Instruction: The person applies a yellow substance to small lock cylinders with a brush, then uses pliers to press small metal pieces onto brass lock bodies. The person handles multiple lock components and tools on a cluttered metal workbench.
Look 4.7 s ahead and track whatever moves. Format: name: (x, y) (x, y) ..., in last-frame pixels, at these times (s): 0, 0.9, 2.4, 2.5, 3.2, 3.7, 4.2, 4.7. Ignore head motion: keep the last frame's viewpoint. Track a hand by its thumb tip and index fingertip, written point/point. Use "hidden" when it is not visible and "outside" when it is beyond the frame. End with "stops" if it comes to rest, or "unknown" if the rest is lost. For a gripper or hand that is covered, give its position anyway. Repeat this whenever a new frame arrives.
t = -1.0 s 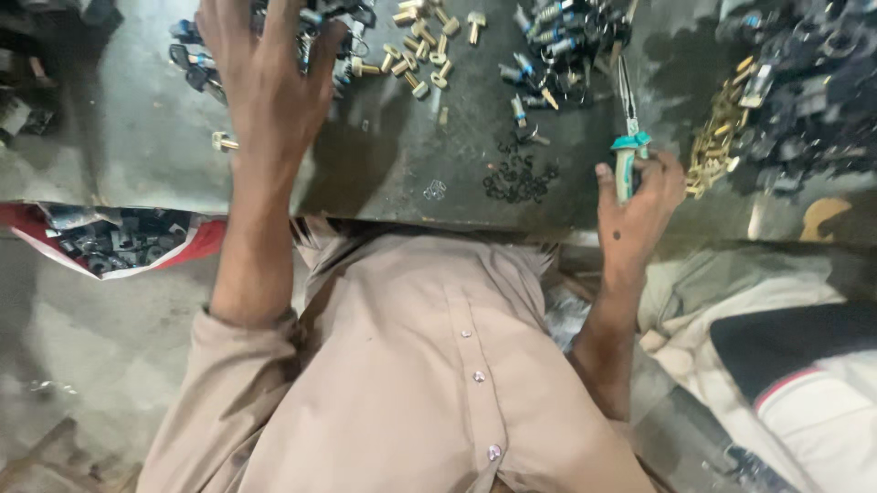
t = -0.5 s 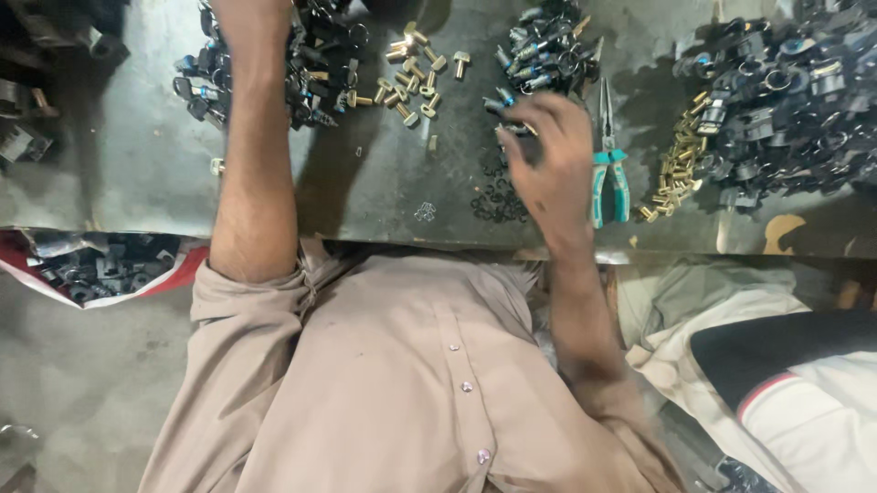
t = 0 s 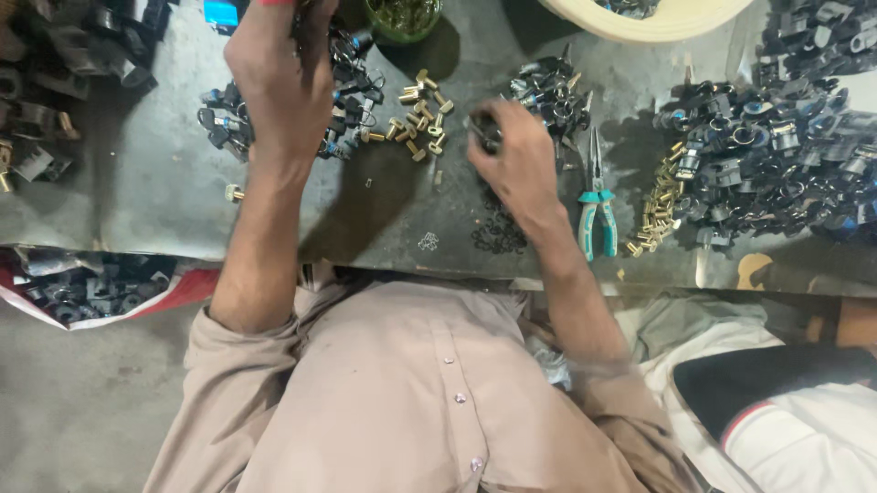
red-handled brush: hidden (294, 183) (328, 288) (319, 288) (312, 295) (310, 306) (340, 299) (309, 297)
right hand: (473, 135)/(481, 112) (513, 246)/(550, 239) (517, 253)/(579, 255) (517, 253)/(579, 255) (519, 248)/(579, 253) (522, 246)/(542, 242) (517, 255)/(539, 251) (512, 249)/(535, 245)

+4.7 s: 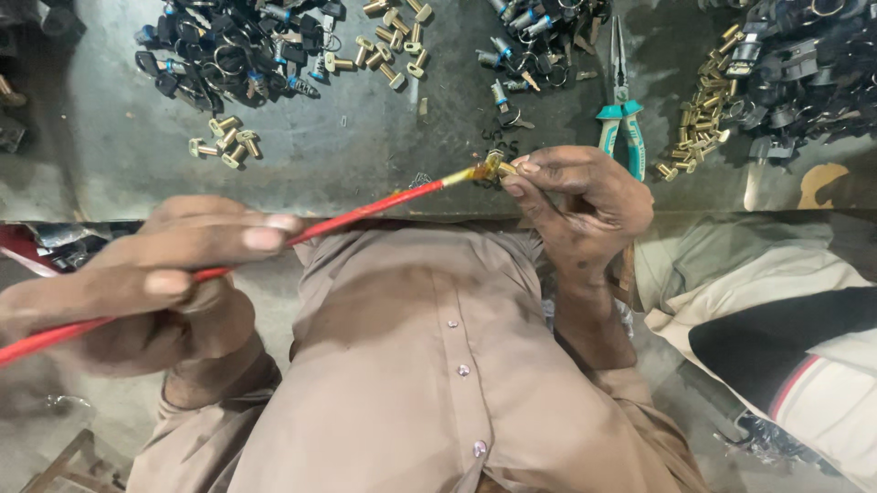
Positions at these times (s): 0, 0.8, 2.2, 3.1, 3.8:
red-handled brush: (254, 257) (227, 223) (193, 175) (218, 205) (204, 202)
brass T-shaped lock piece: (500, 167) (474, 147) (432, 140) hidden hidden
brass T-shaped lock piece: hidden hidden (420, 95) (441, 138) (435, 130)
left hand: (220, 285)/(186, 267) (197, 241)/(164, 225) (141, 192)/(112, 192) (175, 212)/(139, 205) (157, 223)/(109, 213)
right hand: (509, 179)/(535, 172) (487, 155)/(506, 146) (437, 105)/(443, 88) (456, 146)/(471, 133) (455, 137)/(478, 129)

